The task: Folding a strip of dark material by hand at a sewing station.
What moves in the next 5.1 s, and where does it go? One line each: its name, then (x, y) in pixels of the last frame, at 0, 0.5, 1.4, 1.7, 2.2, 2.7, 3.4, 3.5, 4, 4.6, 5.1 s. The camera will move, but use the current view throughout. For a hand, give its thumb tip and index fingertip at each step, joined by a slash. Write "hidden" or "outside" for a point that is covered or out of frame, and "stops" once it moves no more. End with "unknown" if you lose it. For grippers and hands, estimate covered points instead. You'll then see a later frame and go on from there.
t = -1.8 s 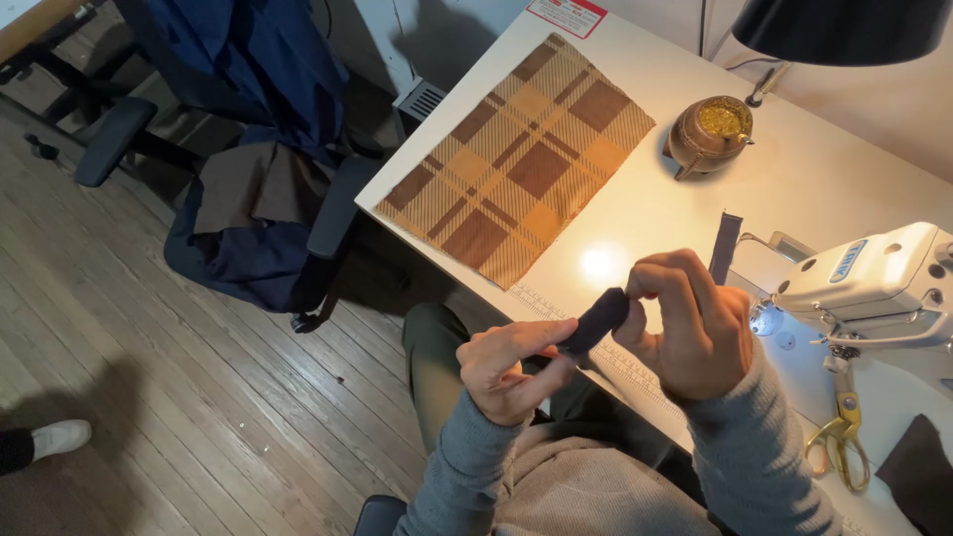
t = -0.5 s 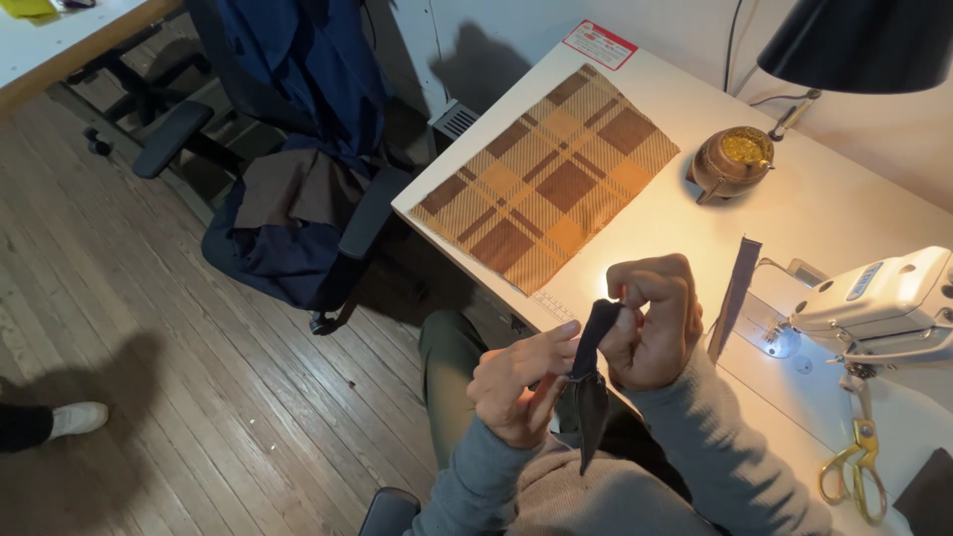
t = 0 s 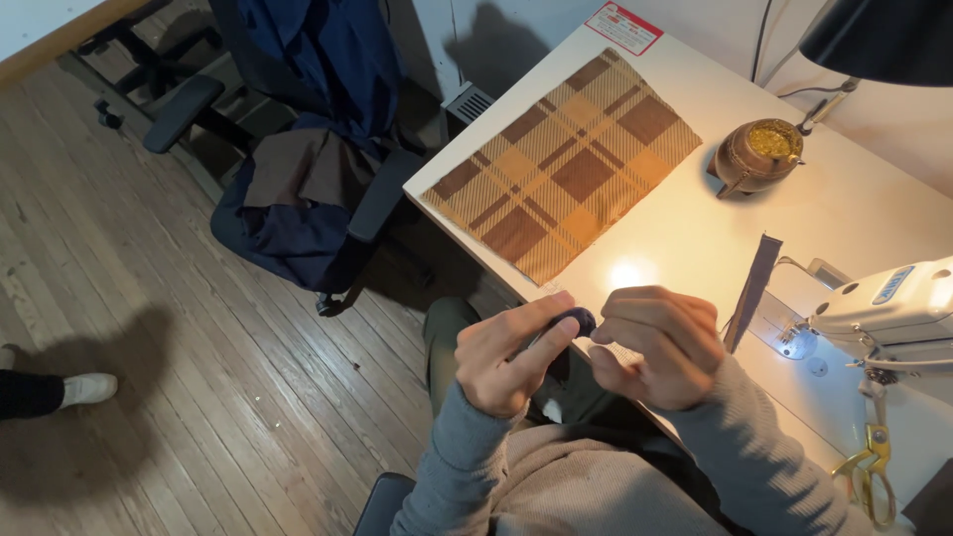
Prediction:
navy and brown fabric tube: (576, 322) (565, 315) (502, 285) (488, 301) (492, 280) (516, 261) (559, 294) (562, 298) (537, 271) (558, 285) (575, 289)
left hand: (563, 327)/(573, 318) (566, 323)/(581, 317) (490, 291)/(477, 278) (463, 291)/(462, 289) (501, 316)/(479, 302) (505, 294)/(498, 289) (543, 288)/(550, 283) (546, 288)/(557, 290) (566, 284)/(554, 281) (549, 294)/(531, 295) (554, 267)/(550, 263)
right hand: (597, 329)/(611, 323) (593, 326)/(597, 310) (549, 295)/(540, 296) (527, 317)/(523, 319) (518, 299)/(519, 303) (529, 305)/(540, 291) (577, 293)/(570, 294) (584, 289)/(575, 290) (580, 290)/(586, 283) (616, 294)/(614, 290) (606, 317)/(593, 314)

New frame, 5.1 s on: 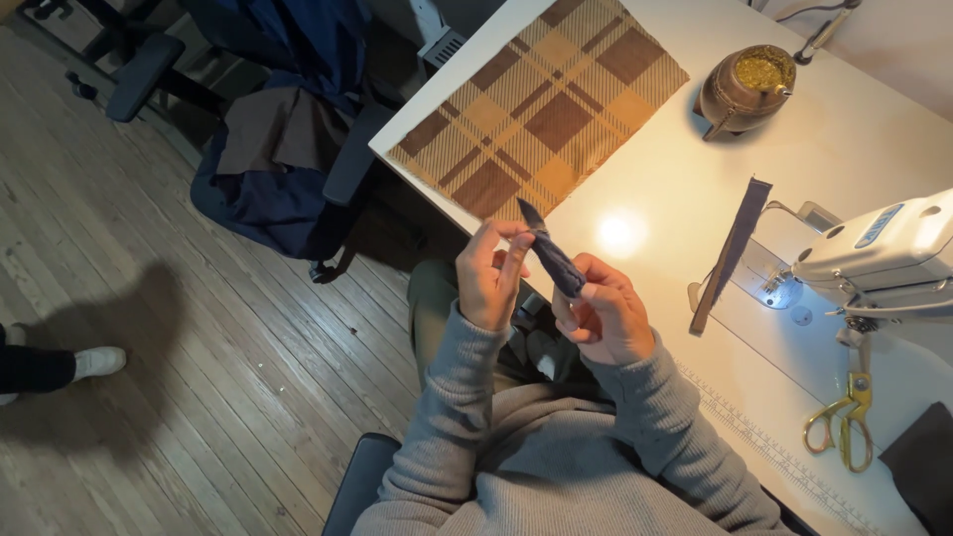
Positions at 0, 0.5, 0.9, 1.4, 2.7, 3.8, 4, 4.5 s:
navy and brown fabric tube: (554, 259) (574, 251) (581, 244) (536, 242) (521, 267) (563, 265) (551, 252) (536, 237)
left hand: (531, 237)/(527, 233) (562, 284)/(556, 273) (563, 287)/(557, 278) (555, 280)/(544, 279) (546, 292)/(542, 292) (547, 288)/(546, 277) (554, 288)/(555, 275) (529, 252)/(524, 247)
right hand: (587, 286)/(575, 283) (589, 284)/(585, 281) (584, 287)/(585, 285) (570, 287)/(595, 272) (556, 287)/(588, 279) (578, 299)/(585, 285) (574, 289)/(579, 275) (553, 263)/(559, 254)

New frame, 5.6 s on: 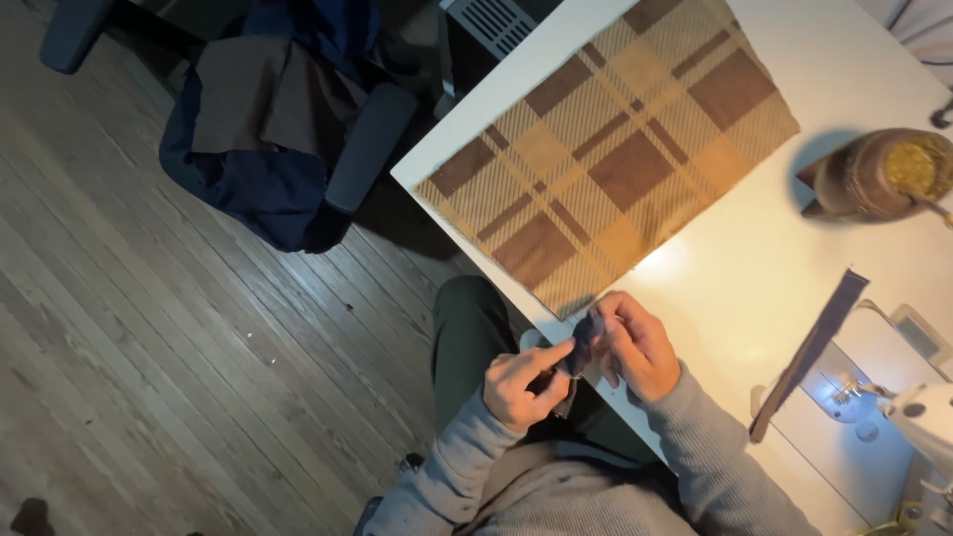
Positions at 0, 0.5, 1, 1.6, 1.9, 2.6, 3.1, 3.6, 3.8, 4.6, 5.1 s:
navy and brown fabric tube: (579, 345) (596, 469) (558, 478) (570, 518) (556, 517) (477, 509) (525, 491) (590, 505) (599, 510) outside outside
left hand: (559, 366)/(563, 343) (560, 490)/(569, 483) (519, 512)/(523, 493) outside outside outside (496, 500)/(475, 477) (548, 505)/(543, 512) (571, 511)/(563, 510) outside outside
right hand: (615, 318)/(605, 322) (631, 428)/(626, 425) (601, 453)/(598, 446) outside outside (559, 535)/(559, 519) (601, 490)/(602, 497) (637, 494)/(640, 494) (638, 513)/(640, 505) (574, 519)/outside outside

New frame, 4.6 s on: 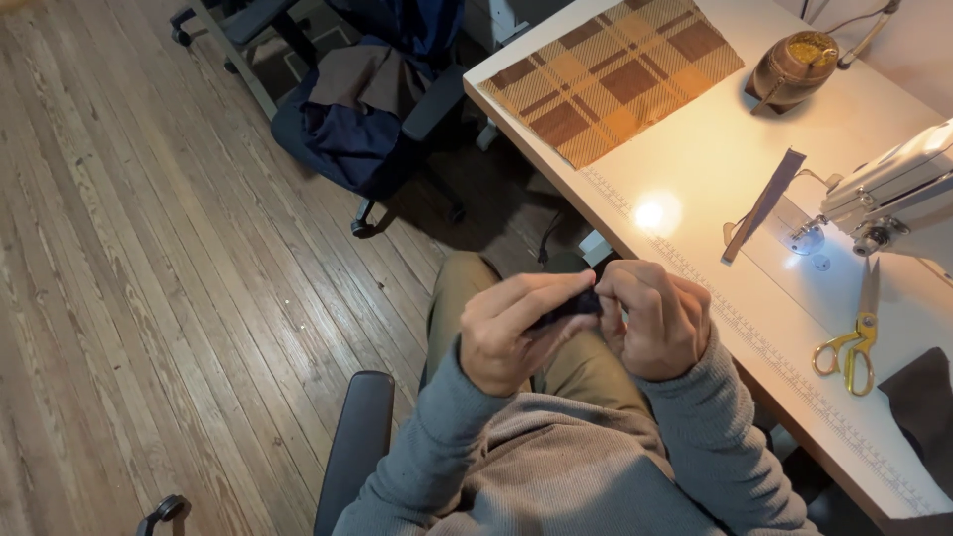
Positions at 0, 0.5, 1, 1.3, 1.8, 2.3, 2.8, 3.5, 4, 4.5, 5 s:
navy and brown fabric tube: (573, 307) (583, 311) (590, 265) (579, 293) (562, 293) (566, 302) (568, 276) (607, 301) (658, 333) (713, 355) (750, 378)
left hand: (592, 320)/(585, 278) (587, 324)/(569, 303) (583, 289)/(581, 274) (561, 285)/(564, 284) (549, 298)/(545, 297) (552, 319)/(558, 314) (570, 288)/(561, 274) (596, 292)/(595, 284) (658, 315)/(655, 304) (705, 352)/(730, 332) (720, 379)/(739, 367)
right hand: (597, 283)/(612, 278) (607, 315)/(604, 297) (619, 294)/(602, 275) (591, 280)/(600, 272) (601, 278)/(602, 270) (591, 306)/(596, 299) (595, 292)/(602, 286) (626, 306)/(624, 289) (670, 330)/(683, 323) (721, 361)/(737, 354) (763, 399)/(791, 389)

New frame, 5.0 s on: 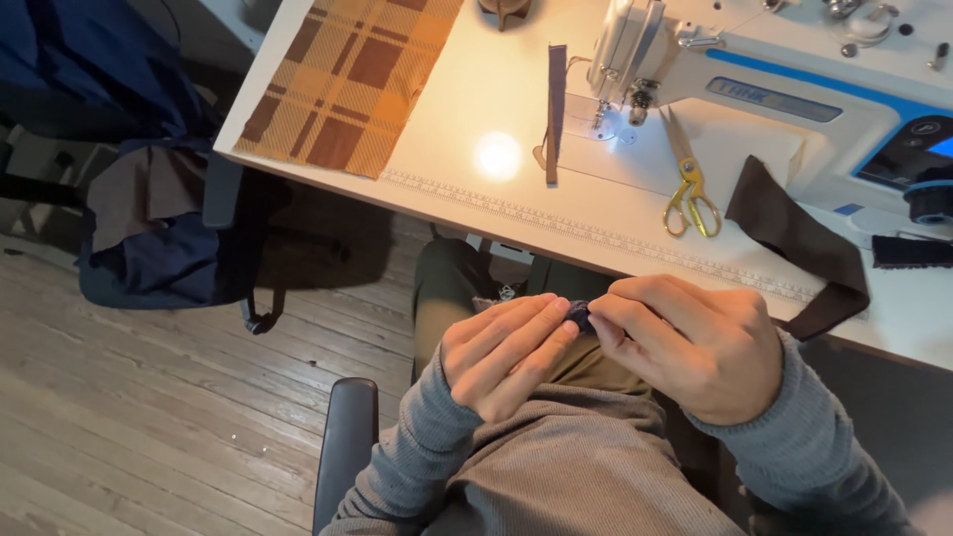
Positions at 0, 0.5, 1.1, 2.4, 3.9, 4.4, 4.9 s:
navy and brown fabric tube: (576, 314) (607, 324) (594, 338) (575, 330) (592, 287) (585, 285) (581, 295)
left hand: (556, 329)/(560, 313) (596, 334)/(590, 310) (576, 306)/(584, 298) (561, 319)/(578, 337) (576, 284)/(564, 267) (555, 298)/(567, 278) (563, 310)/(572, 295)
right hand: (599, 322)/(609, 304) (619, 315)/(628, 298) (615, 301)/(623, 293) (627, 343)/(592, 313) (631, 257)/(638, 250) (608, 297)/(615, 285) (604, 295)/(608, 279)

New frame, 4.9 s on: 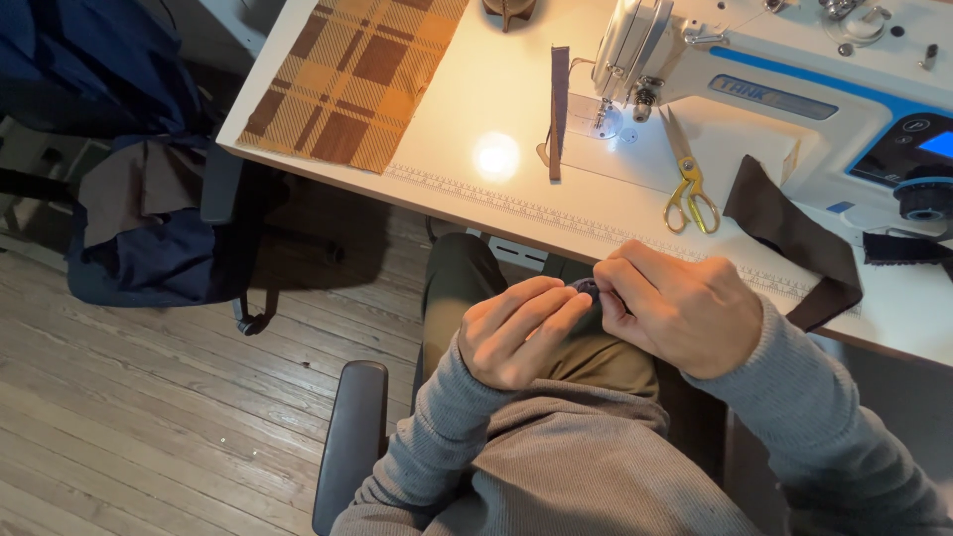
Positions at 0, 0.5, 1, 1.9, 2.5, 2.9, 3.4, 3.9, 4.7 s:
navy and brown fabric tube: (585, 289) (580, 285) (564, 289) (576, 291) (590, 307) (581, 308) (595, 309) (578, 316) (556, 298)
left hand: (568, 303)/(577, 288) (574, 281)/(563, 271) (550, 280)/(541, 276) (553, 300)/(565, 279) (563, 304)/(573, 286) (560, 305)/(567, 291) (568, 316)/(580, 293) (568, 311)/(554, 300) (551, 300)/(540, 287)
right hand: (607, 290)/(611, 274) (601, 285)/(603, 272) (600, 283)/(605, 270) (598, 290)/(595, 287) (633, 311)/(617, 295) (614, 323)/(610, 297) (604, 316)/(604, 294) (603, 300)/(599, 288) (592, 291)/(590, 281)

